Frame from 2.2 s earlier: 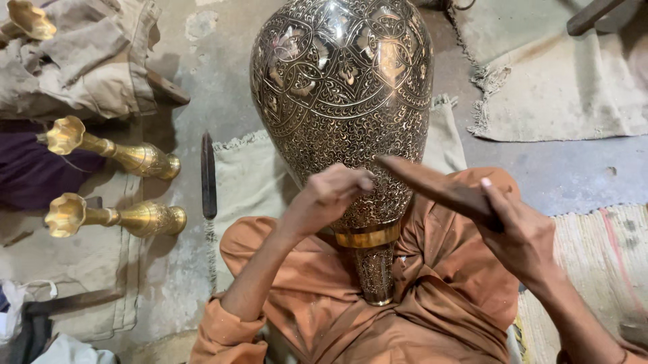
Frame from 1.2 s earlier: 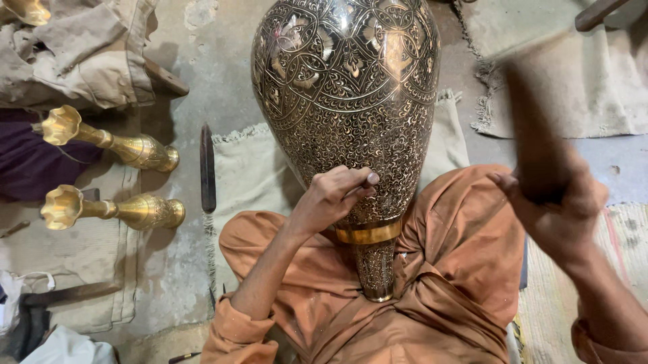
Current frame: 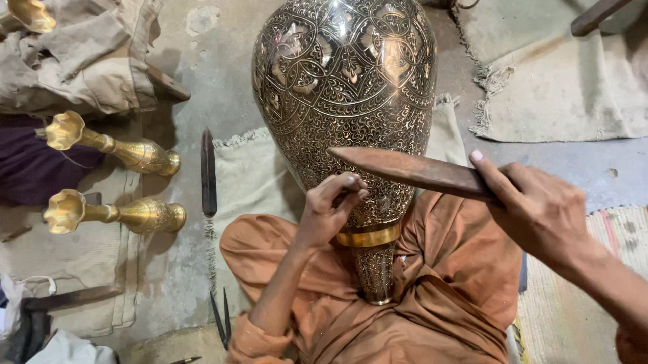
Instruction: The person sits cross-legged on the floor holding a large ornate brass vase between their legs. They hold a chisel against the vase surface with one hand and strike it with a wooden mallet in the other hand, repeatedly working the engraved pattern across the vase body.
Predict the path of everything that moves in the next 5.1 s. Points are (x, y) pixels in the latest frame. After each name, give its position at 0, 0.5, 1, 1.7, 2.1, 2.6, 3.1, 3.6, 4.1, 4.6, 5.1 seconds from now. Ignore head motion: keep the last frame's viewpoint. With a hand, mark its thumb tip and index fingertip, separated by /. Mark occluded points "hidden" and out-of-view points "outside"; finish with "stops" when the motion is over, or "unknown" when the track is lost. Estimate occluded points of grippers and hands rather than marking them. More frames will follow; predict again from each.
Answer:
tapered wooden mallet stick: (420, 173) (374, 187) (395, 196) (394, 186) (446, 176) (443, 170) (414, 174) (485, 97) (405, 165) (540, 79) (415, 155)
left hand: (365, 193)/(366, 181) (358, 198)/(353, 194) (352, 198)/(353, 188) (351, 195)/(344, 191) (367, 190)/(355, 180) (373, 182)/(368, 175) (368, 183)/(368, 178) (374, 183)/(369, 177) stops
right hand: (491, 188)/(477, 155) (472, 183)/(429, 151) (491, 181)/(429, 161) (495, 181)/(445, 154) (517, 194)/(505, 156) (518, 185)/(502, 148) (503, 171)/(477, 143) (493, 162)/(525, 116) (493, 169)/(468, 137) (481, 161)/(490, 138) (485, 160)/(493, 121)

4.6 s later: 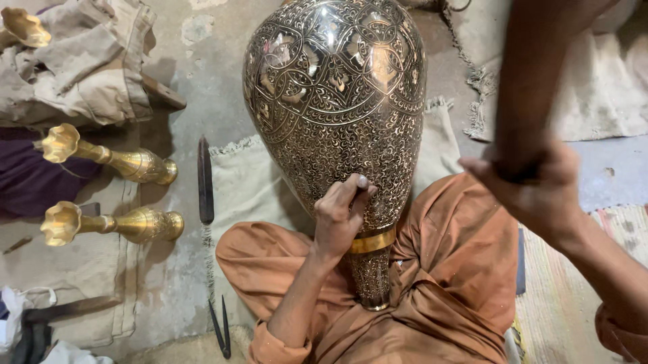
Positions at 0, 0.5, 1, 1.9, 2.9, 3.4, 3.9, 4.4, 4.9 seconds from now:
tapered wooden mallet stick: (532, 81) (410, 159) (403, 167) (413, 167) (411, 166) (538, 103) (447, 155) (424, 173) (449, 147)
small metal chisel: (359, 187) (360, 186) (363, 188) (369, 184) (369, 183) (372, 180) (376, 180) (373, 184) (370, 177)
left hand: (371, 190)/(364, 182) (371, 191)/(366, 180) (374, 188)/(370, 183) (373, 188)/(372, 179) (373, 188)/(375, 178) (371, 191)/(371, 170) (370, 191)/(376, 166) (367, 187)/(382, 173) (371, 190)/(371, 171)
right hand: (476, 164)/(484, 141) (480, 162)/(486, 124) (470, 174)/(463, 138) (478, 173)/(483, 149) (479, 177)/(469, 144) (466, 169)/(489, 157) (465, 191)/(481, 147) (476, 181)/(472, 152) (511, 165)/(515, 129)

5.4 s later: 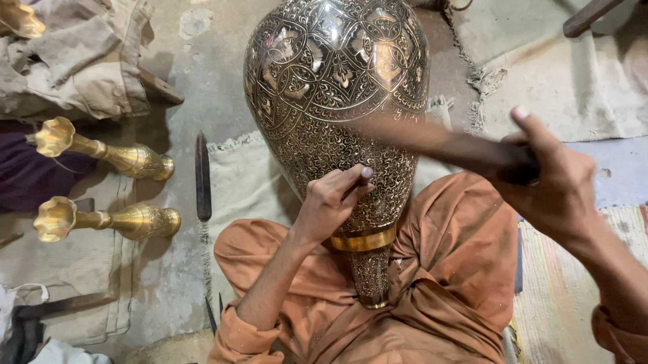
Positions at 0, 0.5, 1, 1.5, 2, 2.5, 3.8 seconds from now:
tapered wooden mallet stick: (446, 145) (423, 156) (534, 79) (511, 89) (414, 159) (411, 161) (436, 156)
right hand: (488, 168)/(518, 122) (494, 164)/(491, 128) (473, 162)/(486, 139) (473, 161)/(496, 137) (471, 167)/(476, 129) (471, 166)/(467, 139) (494, 172)/(513, 138)

